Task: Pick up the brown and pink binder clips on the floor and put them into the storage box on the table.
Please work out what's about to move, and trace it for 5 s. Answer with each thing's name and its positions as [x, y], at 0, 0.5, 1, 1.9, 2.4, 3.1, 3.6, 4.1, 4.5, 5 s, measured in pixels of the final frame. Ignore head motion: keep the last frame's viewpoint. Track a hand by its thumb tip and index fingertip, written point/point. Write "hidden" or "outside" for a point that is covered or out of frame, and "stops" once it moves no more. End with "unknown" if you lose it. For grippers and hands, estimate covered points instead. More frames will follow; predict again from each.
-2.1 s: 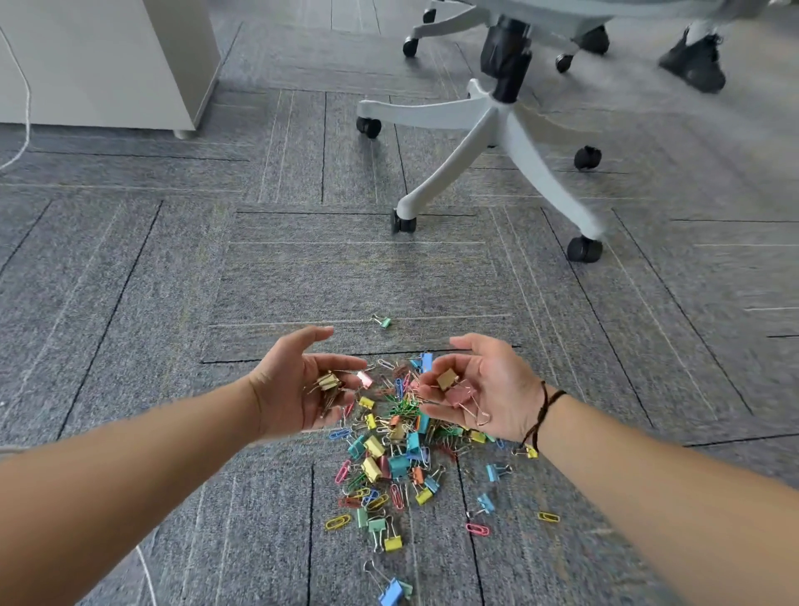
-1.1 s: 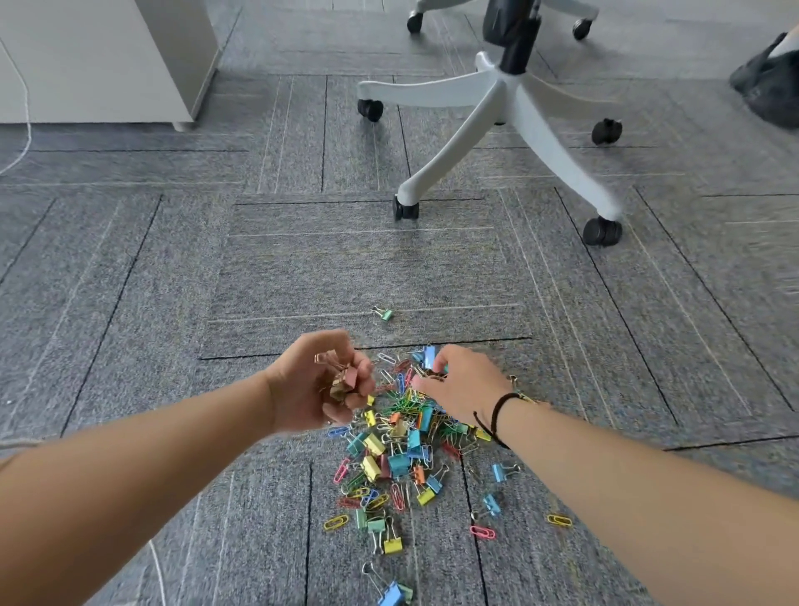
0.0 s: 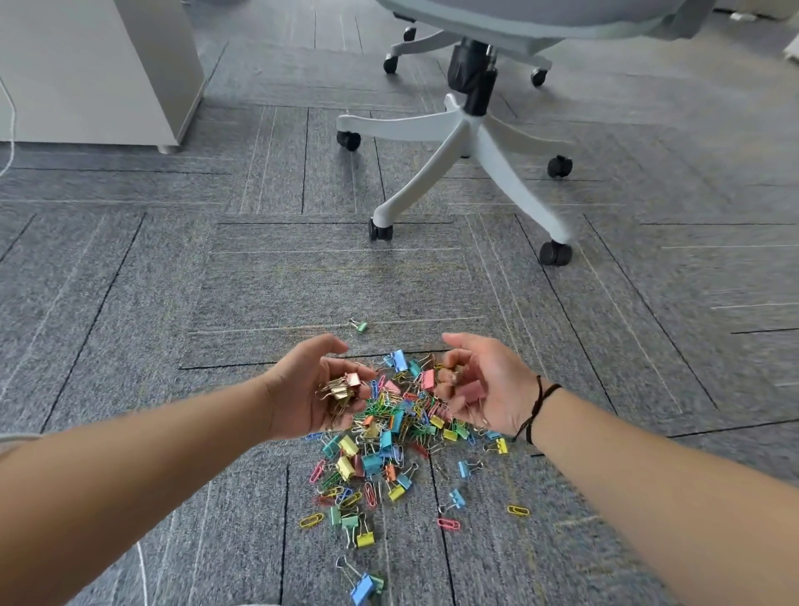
handful of mostly brown binder clips: [342, 389] hidden hidden [323, 362] [342, 361] [342, 379] hidden hidden hidden [324, 405]
handful of mostly pink binder clips: [464, 384] [490, 404] [485, 413] [457, 388] [437, 371] [455, 386] [483, 426] [469, 461] [470, 462] [438, 473]
left hand: [354, 360]/[373, 384] [403, 361]/[388, 346] [411, 360]/[402, 362] [326, 321]/[353, 355] [344, 323]/[369, 357] [367, 352]/[365, 377] [383, 446]/[377, 439] [398, 445]/[397, 419] [400, 432]/[390, 433] [339, 386]/[358, 405]
right hand: [437, 346]/[453, 363] [463, 374]/[467, 382] [458, 391]/[469, 395] [417, 381]/[430, 378] [426, 360]/[413, 355] [424, 362]/[432, 356] [438, 412]/[448, 408] [419, 449]/[430, 443] [425, 449]/[437, 444] [389, 430]/[412, 454]

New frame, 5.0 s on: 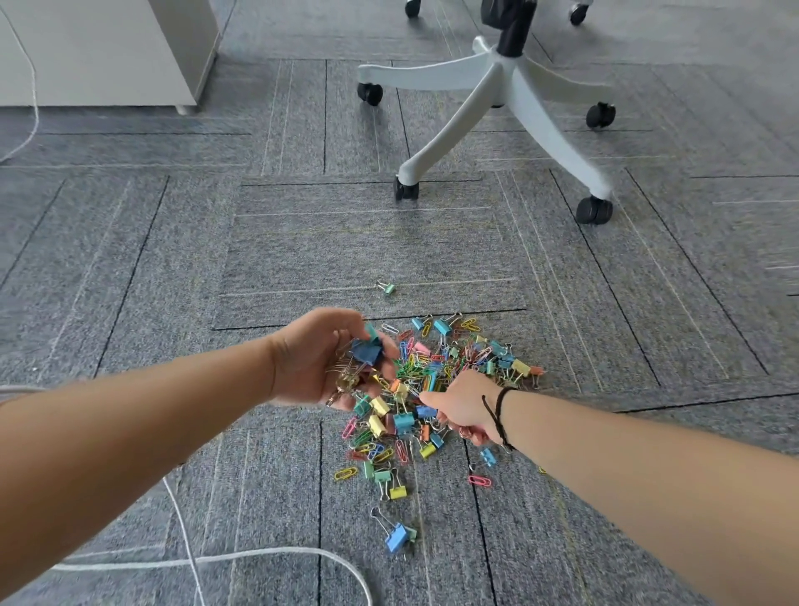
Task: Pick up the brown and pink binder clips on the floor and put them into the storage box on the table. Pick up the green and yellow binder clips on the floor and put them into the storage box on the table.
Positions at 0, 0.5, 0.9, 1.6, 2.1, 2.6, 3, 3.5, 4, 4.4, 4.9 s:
handful of mostly brown binder clips: [357, 362] [362, 360] [357, 356] [378, 357] [342, 325] hidden hidden hidden hidden hidden hidden
handful of mostly pink binder clips: [469, 432] hidden hidden [465, 369] [507, 371] hidden hidden hidden hidden hidden hidden
left hand: [371, 344]/[391, 363] [386, 313]/[400, 366] [379, 323]/[387, 362] [392, 319]/[412, 349] [357, 244]/[363, 260] unknown
right hand: [419, 391]/[443, 414] [423, 411]/[457, 410] [414, 399]/[430, 412] [438, 335]/[441, 351] [492, 305]/[479, 310] unknown

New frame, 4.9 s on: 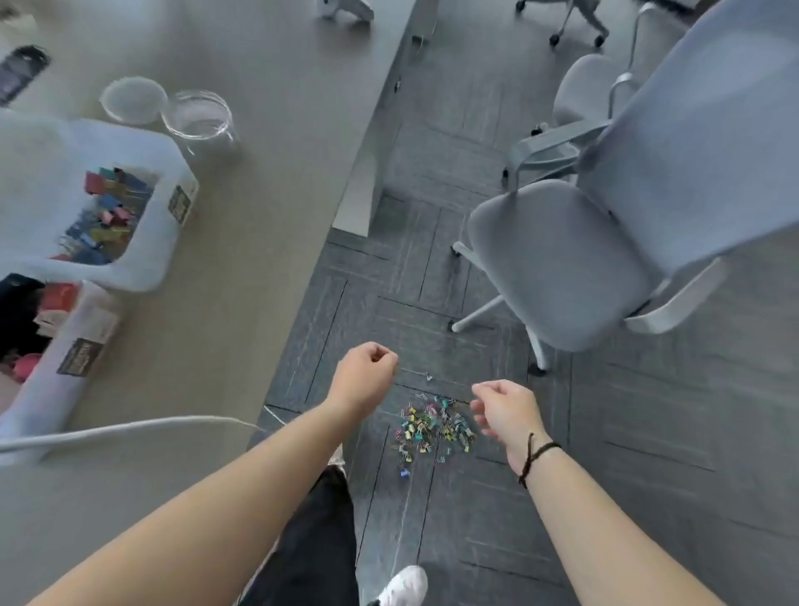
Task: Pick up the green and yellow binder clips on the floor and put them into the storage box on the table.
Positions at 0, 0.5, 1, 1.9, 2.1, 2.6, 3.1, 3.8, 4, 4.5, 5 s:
left hand: [393, 357]/[398, 368] [426, 444]/[423, 454] [404, 433]/[402, 426] [410, 434]/[411, 431] [409, 431]/[409, 428] [417, 415]/[413, 426] [398, 443]/[405, 437] [409, 429]/[415, 426] [415, 411]/[407, 422] [417, 426]/[409, 423] [409, 431]/[409, 424]
right hand: [475, 389]/[470, 396] [476, 482]/[477, 481] [434, 455]/[435, 447] [418, 439]/[423, 430] [418, 440]/[424, 432] [417, 438]/[421, 437] [451, 425]/[431, 431] [443, 424]/[434, 440] [430, 429]/[432, 441] [425, 429]/[420, 432] [424, 426]/[425, 428]

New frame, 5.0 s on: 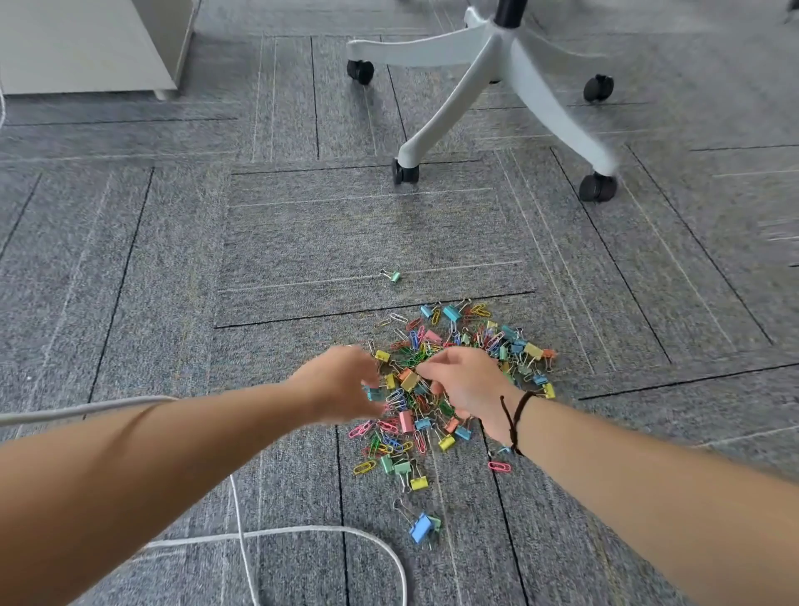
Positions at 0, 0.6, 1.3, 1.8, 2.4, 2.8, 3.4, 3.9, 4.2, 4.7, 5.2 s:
handful of yellow-gold binder clips with a green one: hidden [338, 363] [365, 382] [388, 396] [383, 399] [402, 398] [403, 389] [395, 389] [398, 379] stops
handful of teal-green and yellow binder clips: hidden hidden [516, 419] [521, 437] [529, 462] [548, 429] [581, 387] hidden hidden hidden [588, 371]
left hand: [385, 402]/[379, 386] [351, 325]/[383, 360] [378, 341]/[405, 384] [407, 354]/[431, 397] [404, 362]/[427, 402] [423, 357]/[447, 400] [423, 349]/[447, 395] [415, 352]/[435, 396] [415, 342]/[437, 382] [413, 337]/[438, 378] [411, 333]/[438, 373]
right hand: [416, 369]/[422, 376] [402, 375]/[413, 388] [479, 395]/[472, 409] [468, 501]/[501, 489] [503, 435]/[505, 444] [517, 421]/[531, 417] [543, 361]/[543, 362] [540, 331]/[550, 343] [510, 352]/[530, 332] [520, 360]/[537, 376] [573, 334]/[570, 350]

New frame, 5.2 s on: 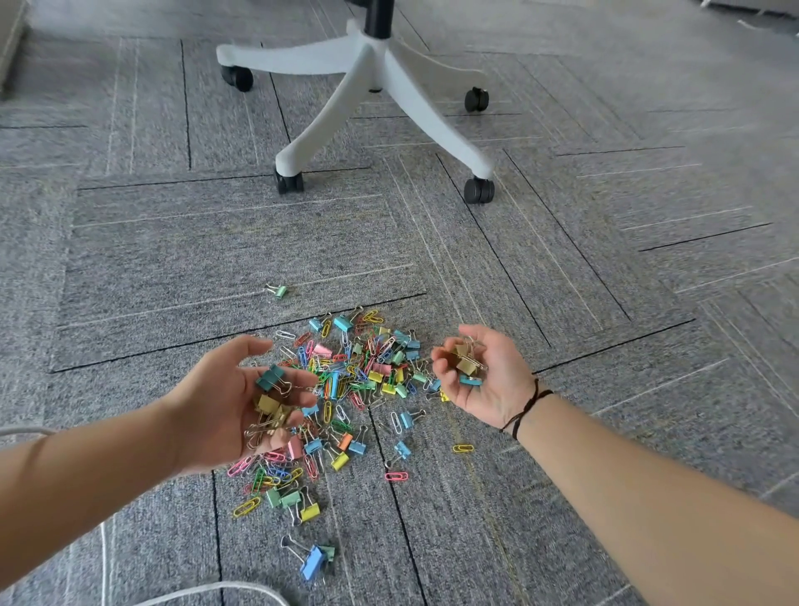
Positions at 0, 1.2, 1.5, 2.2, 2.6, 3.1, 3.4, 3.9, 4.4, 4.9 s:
handful of yellow-gold binder clips with a green one: [270, 399] [269, 391] [264, 392] [262, 376] [240, 382] [229, 386] [207, 388] [213, 387] [240, 383] [227, 384]
handful of teal-green and yellow binder clips: [467, 366] hidden hidden hidden [444, 346] hidden hidden hidden [391, 339] [431, 335]
left hand: [281, 351]/[318, 390] [285, 361]/[314, 378] [279, 355]/[307, 379] [265, 332]/[306, 355] [258, 334]/[289, 353] [252, 346]/[275, 367] [227, 348]/[252, 370] [234, 346]/[259, 369] [262, 344]/[286, 369] [249, 343]/[275, 370]
right hand: [452, 332]/[448, 348] [403, 335]/[406, 323] [401, 337]/[412, 352] [293, 354]/[328, 374] [436, 313]/[428, 328] [366, 311]/[370, 307] [339, 328]/[329, 319] [342, 322]/[337, 308] [365, 322]/[378, 326] [423, 297]/[420, 319]

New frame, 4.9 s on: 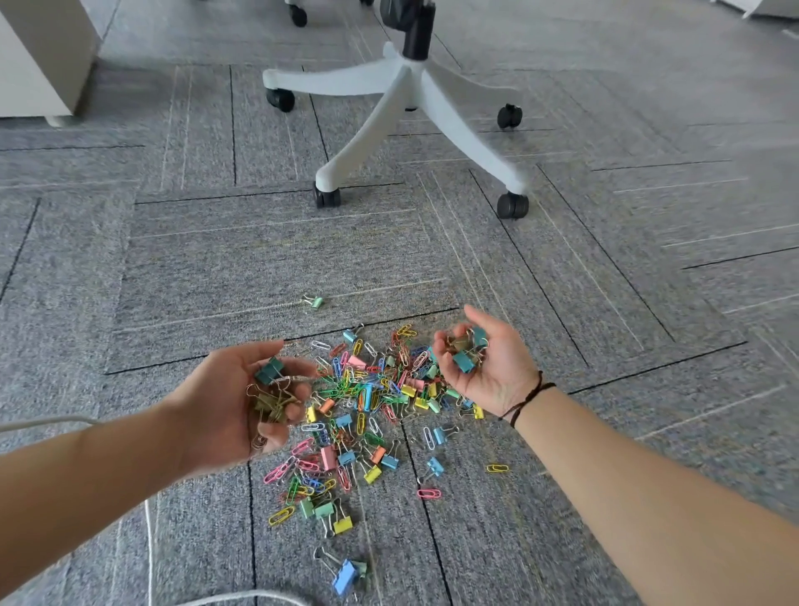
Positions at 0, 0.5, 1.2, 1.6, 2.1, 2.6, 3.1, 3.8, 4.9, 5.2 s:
handful of yellow-gold binder clips with a green one: [270, 392] [268, 395] [269, 396] [275, 395] [277, 394] [272, 394] [271, 397] [278, 417] [278, 445] [277, 469]
handful of teal-green and yellow binder clips: [467, 350] [478, 357] [492, 374] [501, 385] [506, 376] [489, 379] [511, 401] [428, 541] [415, 513] [423, 535]
large blue binder clip: [345, 577] [345, 577] [345, 577] [345, 577] [345, 577] [345, 577] [345, 577] [345, 577] [408, 485] [410, 521]
left hand: [291, 353]/[315, 380] [289, 357]/[315, 383] [291, 359]/[314, 384] [296, 355]/[320, 381] [302, 354]/[325, 384] [296, 352]/[319, 382] [295, 356]/[320, 386] [303, 373]/[323, 405] [310, 407]/[327, 438] [316, 436]/[313, 464]
right hand: [459, 312]/[456, 333] [464, 335]/[453, 321] [435, 364]/[435, 350] [466, 348]/[466, 366] [490, 345]/[473, 364] [477, 339]/[464, 358] [492, 373]/[485, 360] [373, 515]/[388, 519] [383, 455]/[385, 497] [378, 499]/[379, 527]

